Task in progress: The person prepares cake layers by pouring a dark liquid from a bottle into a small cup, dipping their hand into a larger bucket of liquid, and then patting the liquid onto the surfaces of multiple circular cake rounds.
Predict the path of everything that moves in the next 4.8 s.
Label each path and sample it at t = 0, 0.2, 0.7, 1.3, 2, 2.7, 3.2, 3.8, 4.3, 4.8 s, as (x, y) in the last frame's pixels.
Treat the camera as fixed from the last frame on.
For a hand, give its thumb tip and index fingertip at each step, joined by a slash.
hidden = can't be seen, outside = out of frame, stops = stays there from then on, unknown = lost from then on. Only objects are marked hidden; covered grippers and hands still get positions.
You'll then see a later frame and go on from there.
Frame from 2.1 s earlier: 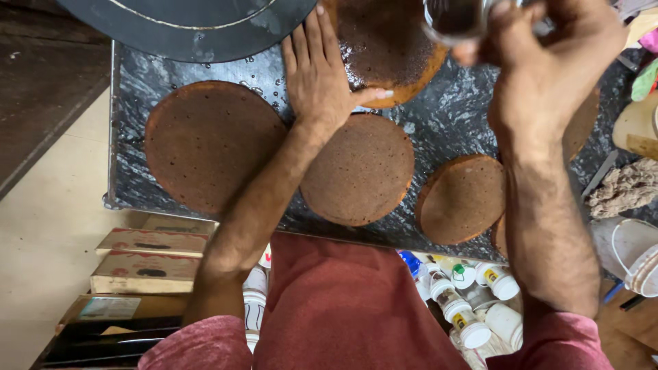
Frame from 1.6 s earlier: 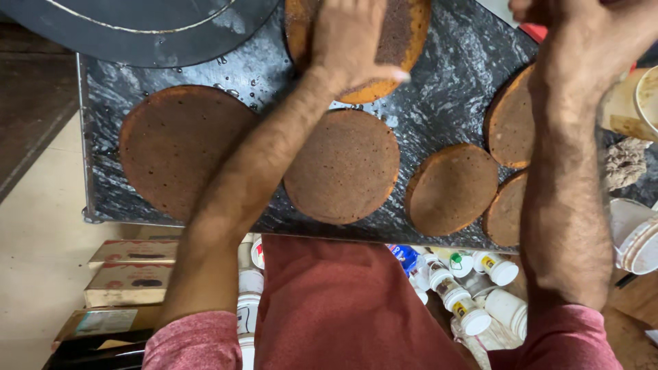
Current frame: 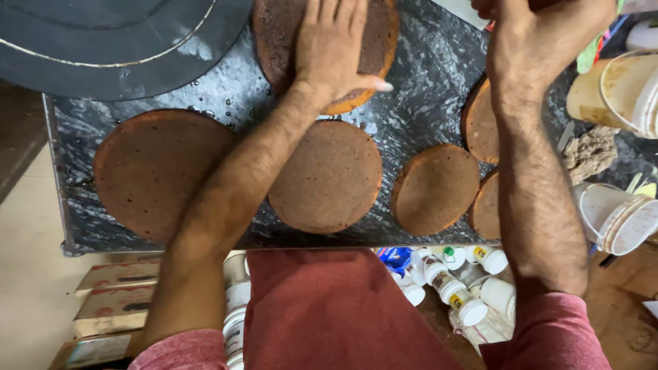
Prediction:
small clear plastic cup: hidden (476, 18) (427, 73) (344, 38) (410, 80) outside (638, 248) (616, 250) (657, 263) (620, 175)
white plastic syrup bucket with handle: (619, 218) (619, 218) (619, 218) (619, 218) (619, 218) (619, 218) outside outside (614, 224) (614, 224)
left hand: (388, 88)/outside (388, 142)/(375, 41) (361, 146)/(290, 81) (348, 106)/(257, 49) (376, 192)/(323, 120) (541, 251)/(525, 225) (590, 278)/(603, 230) (601, 281)/(600, 232) (570, 254)/(571, 231) (462, 132)/(442, 92)

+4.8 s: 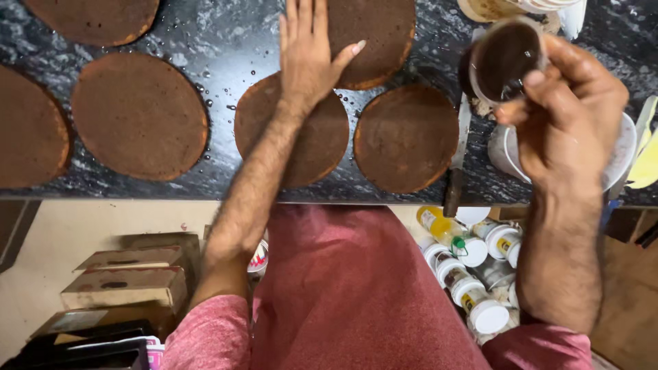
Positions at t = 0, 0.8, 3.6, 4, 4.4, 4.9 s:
small clear plastic cup: (508, 60) outside hidden (499, 25) (420, 34) (370, 2)
left hand: (362, 47)/outside (359, 45)/(321, 18) unknown
right hand: (533, 77)/(535, 41) outside outside (542, 16)/(538, 15) (445, 35)/(453, 10) outside

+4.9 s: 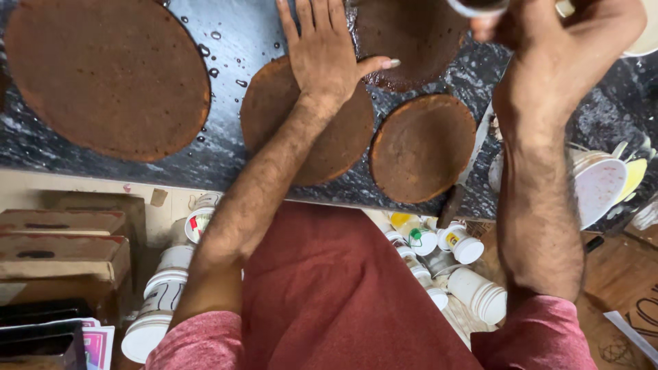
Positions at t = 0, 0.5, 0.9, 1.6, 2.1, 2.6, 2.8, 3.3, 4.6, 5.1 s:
small clear plastic cup: (478, 5) (525, 11) (526, 75) (517, 77) (509, 89) (446, 127) (431, 108) (478, 75) (516, 153) (448, 68)
left hand: (391, 62)/outside (375, 74)/outside (384, 152)/(362, 58) (385, 126)/(364, 40) (388, 185)/(395, 98) (385, 134)/(314, 91) (390, 141)/(324, 91) (379, 143)/(349, 58) (367, 188)/(354, 120) (286, 142)/(226, 78)
right hand: outside outside (553, 94)/(569, 67) (557, 65)/(568, 72) (533, 110)/(550, 90) (470, 141)/(482, 130) (454, 122)/(467, 110) (501, 87)/(520, 72) (525, 171)/(544, 163) (452, 88)/(457, 83)

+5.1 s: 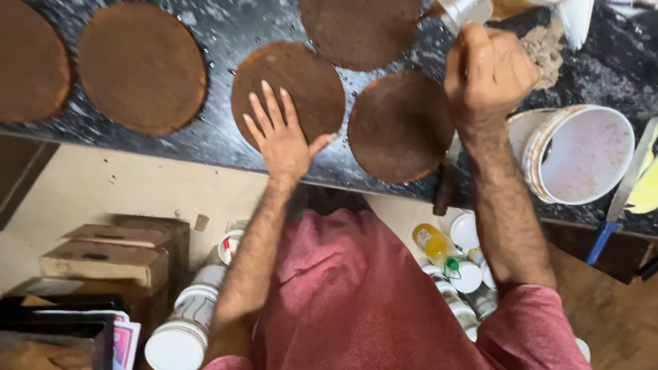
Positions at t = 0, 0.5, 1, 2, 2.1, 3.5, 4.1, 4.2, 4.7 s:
small clear plastic cup: (465, 11) outside outside (605, 110) (607, 94) (163, 18) (166, 65) (147, 85) (81, 59)
white plastic syrup bucket with handle: (574, 153) (574, 153) (610, 126) (589, 107) (554, 134) stops
left hand: (335, 138)/(279, 90) (514, 175)/(489, 128) (564, 170)/(568, 97) (545, 148)/(526, 107) (507, 153)/(492, 120) (208, 101)/(160, 56) (226, 150)/(143, 126) (207, 131)/(120, 136) (190, 127)/(96, 112)
right hand: (474, 32)/(474, 19) outside (609, 121)/(611, 114) (633, 118)/(634, 94) (644, 102)/(644, 82) outside/(172, 4) (177, 64)/(171, 40) (153, 84)/(149, 58) (84, 53)/(75, 33)

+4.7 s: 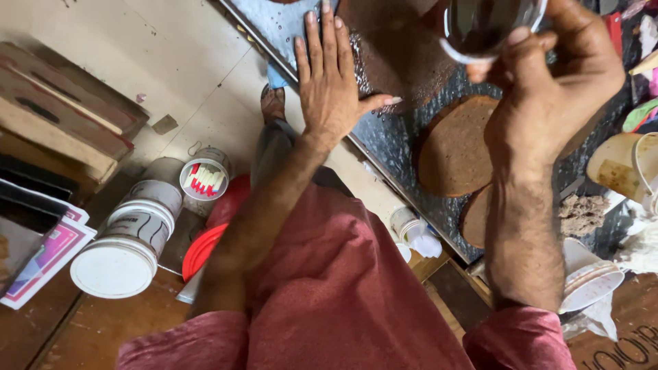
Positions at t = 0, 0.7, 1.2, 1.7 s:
small clear plastic cup: (491, 22) (522, 24) outside outside
left hand: (397, 98)/(328, 19) (393, 127)/(413, 37) outside outside
right hand: (518, 29)/(528, 6) (556, 38)/(562, 15) outside outside

